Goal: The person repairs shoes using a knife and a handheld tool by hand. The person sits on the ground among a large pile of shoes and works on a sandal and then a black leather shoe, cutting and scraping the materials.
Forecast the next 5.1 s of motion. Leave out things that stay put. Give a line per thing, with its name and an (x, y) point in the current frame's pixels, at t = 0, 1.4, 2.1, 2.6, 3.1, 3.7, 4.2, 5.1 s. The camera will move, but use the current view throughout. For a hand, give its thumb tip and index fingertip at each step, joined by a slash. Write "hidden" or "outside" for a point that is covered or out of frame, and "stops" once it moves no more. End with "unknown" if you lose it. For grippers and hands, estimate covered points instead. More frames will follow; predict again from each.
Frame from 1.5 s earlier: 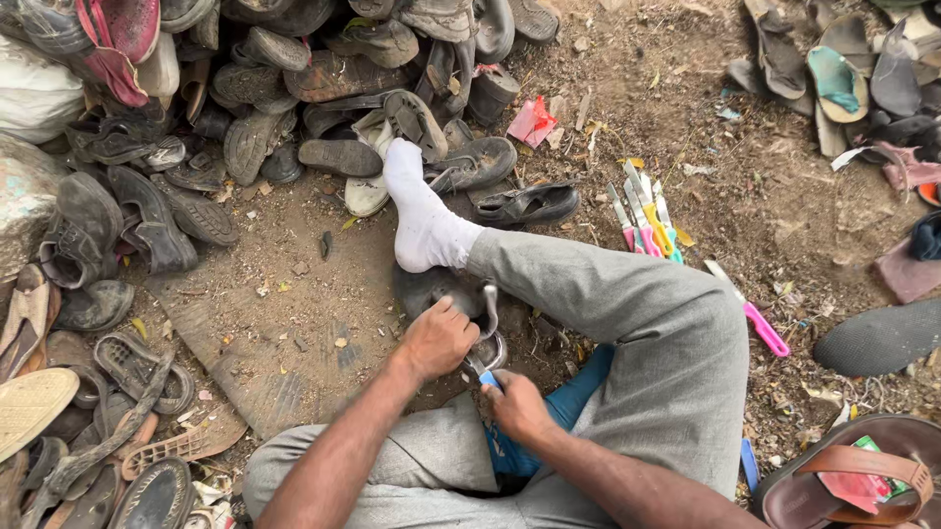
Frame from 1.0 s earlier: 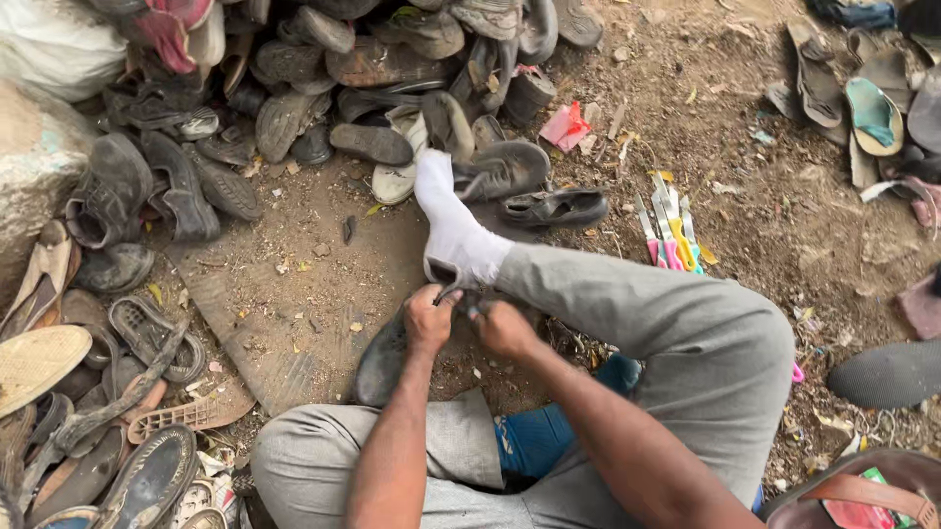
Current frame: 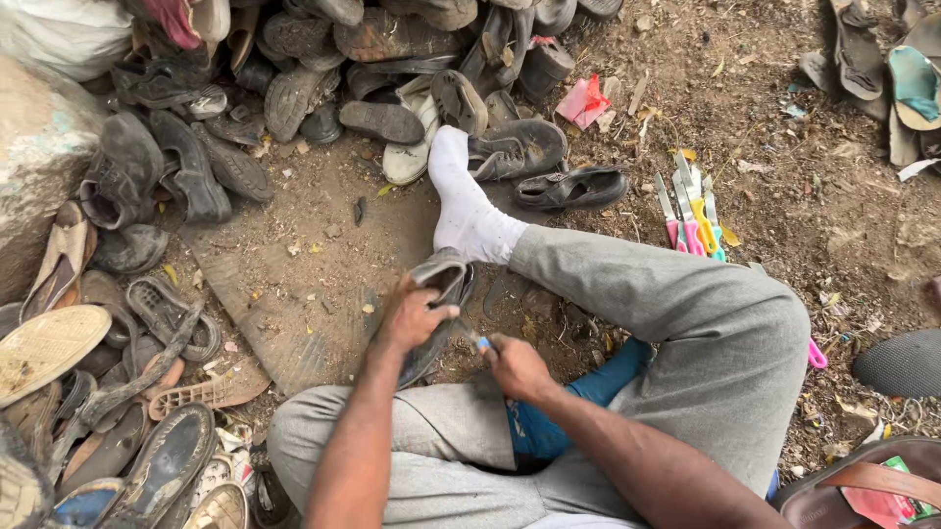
blue-handled knife: (476, 339) (483, 419) (462, 365) (448, 331) (466, 376) (518, 348) (522, 341) (506, 347)
black leather shoe upper: (434, 309) (420, 301) (411, 327) (394, 345) (361, 424) (413, 313) (427, 324) (431, 325)
left hand: (458, 309)/(435, 291) (388, 268)/(421, 268) (435, 292)/(422, 296) (413, 304)/(401, 314) (332, 406)/(326, 427) (430, 320)/(417, 307) (456, 349)/(438, 314) (493, 360)/(449, 313)
right hand: (483, 349)/(490, 353) (484, 429)/(494, 429) (461, 299)/(452, 283) (464, 355)/(452, 338) (501, 398)/(480, 383) (536, 363)/(530, 350) (538, 361)/(527, 336) (518, 352)/(512, 332)

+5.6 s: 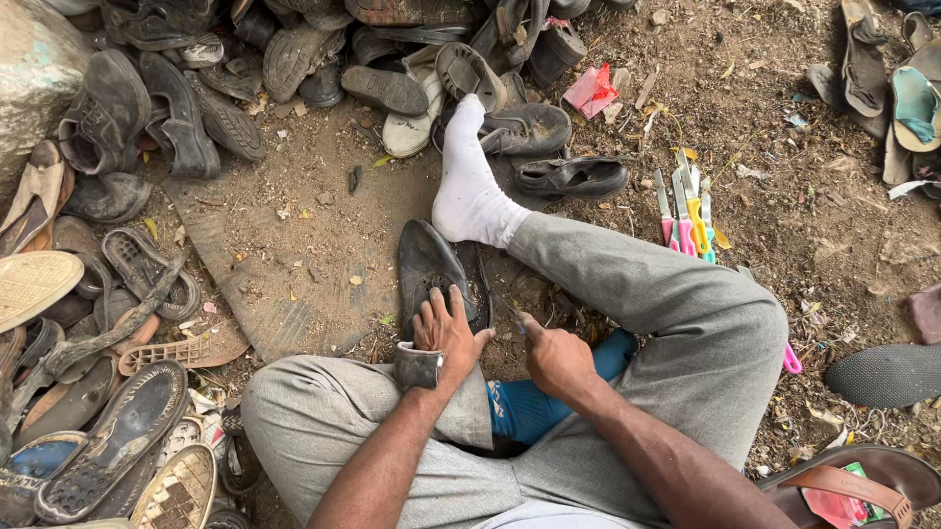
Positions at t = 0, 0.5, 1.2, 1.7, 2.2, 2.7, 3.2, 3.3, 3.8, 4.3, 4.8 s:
blue-handled knife: (516, 320) (513, 315) (500, 323) (512, 333) (535, 306) (544, 279) (548, 280) (546, 281) (695, 151) (596, 205) (444, 248)
black leather shoe upper: (429, 294) (428, 295) (433, 293) (425, 286) (419, 296) (379, 119) hidden hidden hidden hidden hidden
large dark shoe sole: (475, 289) (475, 289) (475, 289) (475, 289) (475, 289) (475, 289) (477, 313) (477, 295) (273, 338) (147, 345) outside
black strapped shoe: (569, 178) (569, 178) (569, 178) (569, 178) (569, 178) (569, 178) (569, 178) (569, 178) (578, 175) (510, 211) (407, 248)
left hand: (491, 336)/(449, 286) (490, 337)/(448, 285) (481, 351)/(454, 286) (486, 342)/(450, 281) (456, 317)/(445, 284) (493, 185)/(483, 144) (572, 277)/(516, 237) (520, 314)/(458, 275) (340, 407)/(297, 351) (421, 327)/(392, 295) (415, 282)/(387, 266)
right hand: (530, 336)/(523, 314) (523, 333)/(516, 311) (523, 334)/(530, 338) (527, 341)/(521, 333) (545, 322)/(537, 310) (553, 290)/(546, 279) (560, 298)/(547, 292) (553, 297)/(543, 288) (647, 155)/(661, 166) (555, 203)/(569, 206) (449, 265)/(451, 259)

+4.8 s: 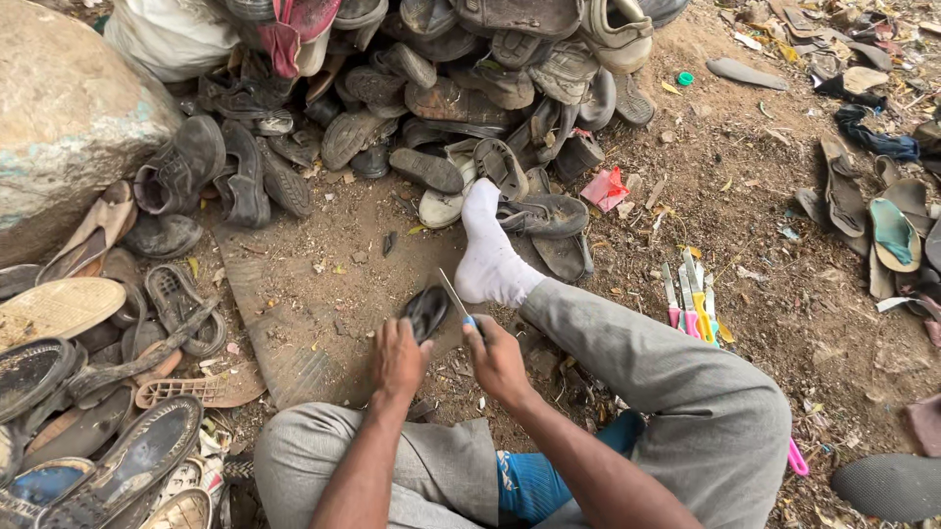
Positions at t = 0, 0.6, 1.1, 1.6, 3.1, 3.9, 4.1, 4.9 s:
blue-handled knife: (463, 313) (467, 326) (485, 339) (478, 353) (455, 339) (456, 365) (458, 369) (503, 390)
black strapped shoe: (422, 314) (429, 305) (438, 314) (439, 325) (444, 330) (445, 328) (449, 330) (481, 340)
left hand: (430, 345)/(406, 329) (448, 319)/(414, 308) (442, 324)/(435, 326) (436, 329)/(419, 310) (444, 343)/(434, 346) (444, 337)/(436, 337) (449, 340)/(440, 340) (487, 344)/(487, 344)
right hand: (468, 329)/(468, 324) (474, 337)/(472, 342) (489, 348)/(494, 350) (486, 366)/(490, 366) (467, 372)/(469, 363) (457, 372)/(460, 380) (459, 376)/(459, 381) (501, 398)/(507, 399)

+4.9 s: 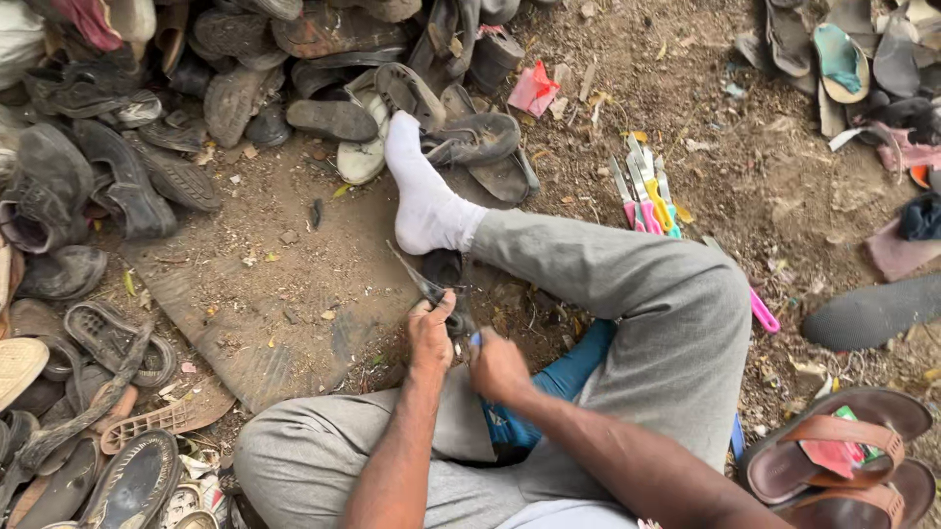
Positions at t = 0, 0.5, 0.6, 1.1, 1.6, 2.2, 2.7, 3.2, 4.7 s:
blue-handled knife: (473, 335) (482, 358) (480, 347) (464, 330) (468, 355) (471, 313) (463, 330) (464, 303) (454, 349)
black strapped shoe: (445, 287) (450, 300) (447, 292) (450, 296) (461, 290) (415, 281) (398, 282) (408, 295) (401, 319)
left hand: (447, 293)/(447, 293) (442, 285)/(445, 294) (440, 290)/(445, 296) (423, 293)/(436, 288) (460, 309)/(460, 298) (465, 303)/(453, 306) (447, 279)/(434, 289) (430, 272)/(418, 281) (406, 289)/(401, 298)
right hand: (473, 344)/(480, 342) (489, 368)/(493, 361) (485, 368)/(491, 361) (464, 346)/(470, 345) (466, 357)/(472, 354) (471, 318)/(470, 318) (465, 337)/(469, 337) (466, 307)/(463, 302) (451, 360)/(459, 359)

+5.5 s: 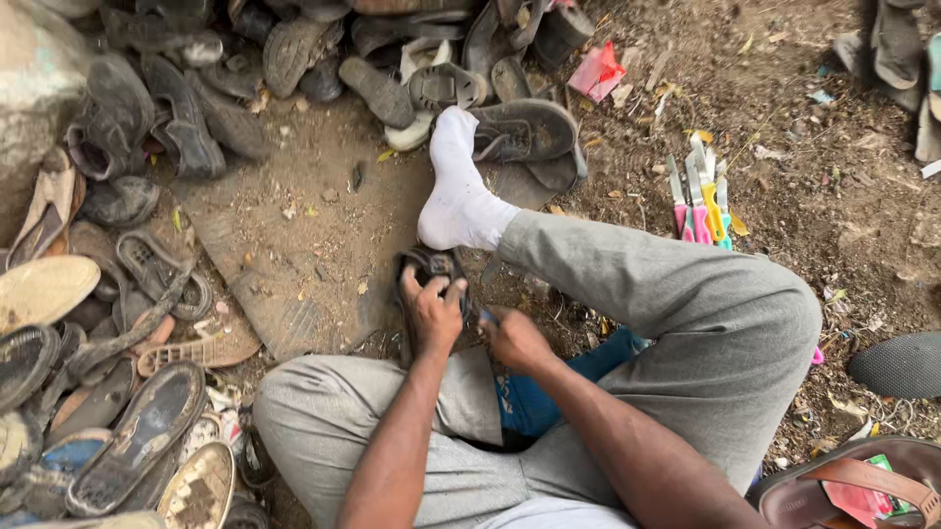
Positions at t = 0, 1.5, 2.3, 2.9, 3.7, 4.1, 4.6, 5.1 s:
blue-handled knife: (487, 317) (441, 272) (493, 319) (518, 257) (490, 248) (476, 263) (479, 252) (486, 279)
black strapped shoe: (432, 291) (406, 281) (315, 325) hidden hidden hidden hidden hidden
small dark shoe sole: hidden (436, 272) (436, 272) (451, 253) hidden hidden hidden hidden
small dusty black sandal: (376, 91) (376, 91) (376, 91) (376, 91) (376, 91) (370, 55) (386, 234) (422, 266)
left hand: (467, 286)/(451, 291) (435, 283)/(427, 302) (332, 292)/(341, 306) (463, 263)/(434, 264) (339, 200)/(331, 184) (416, 89)/(374, 47) (386, 266)/(403, 279) (396, 260)/(394, 258)
right hand: (482, 320)/(489, 318) (448, 287)/(446, 266) (512, 341)/(502, 321) (528, 278)/(524, 254) (496, 263)/(496, 247) (486, 277)/(484, 275) (482, 267)/(480, 258) (487, 288)/(489, 276)

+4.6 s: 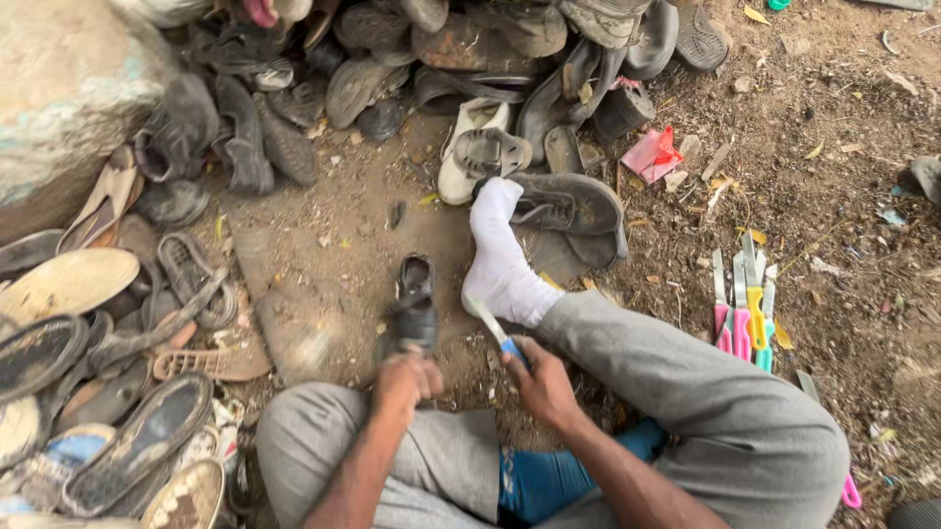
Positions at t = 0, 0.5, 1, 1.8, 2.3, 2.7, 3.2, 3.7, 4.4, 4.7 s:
blue-handled knife: (504, 341) (508, 374) (486, 378) (466, 369) (460, 384) (463, 370) (458, 358) (456, 373) (456, 410) (484, 431)
small dusty black sandal: (413, 306) (445, 342) (445, 315) (438, 328) (444, 348) (442, 332) (445, 328) (453, 334) (472, 348) (479, 352)
left hand: (409, 338)/(424, 351) (419, 334)/(418, 330) (441, 341)/(428, 299) (438, 340)/(431, 347) (426, 344)/(432, 338) (430, 353)/(426, 346) (435, 342)/(429, 350) (444, 344)/(440, 345) (456, 349)/(458, 352) (473, 353)/(480, 356)
right hand: (505, 358)/(505, 346) (507, 385)/(511, 370) (495, 397)/(499, 379) (479, 397)/(479, 375) (463, 387)/(467, 389) (469, 379)/(468, 371) (465, 374)/(462, 366) (454, 381)/(455, 380) (452, 426)/(453, 424) (478, 439)/(486, 439)

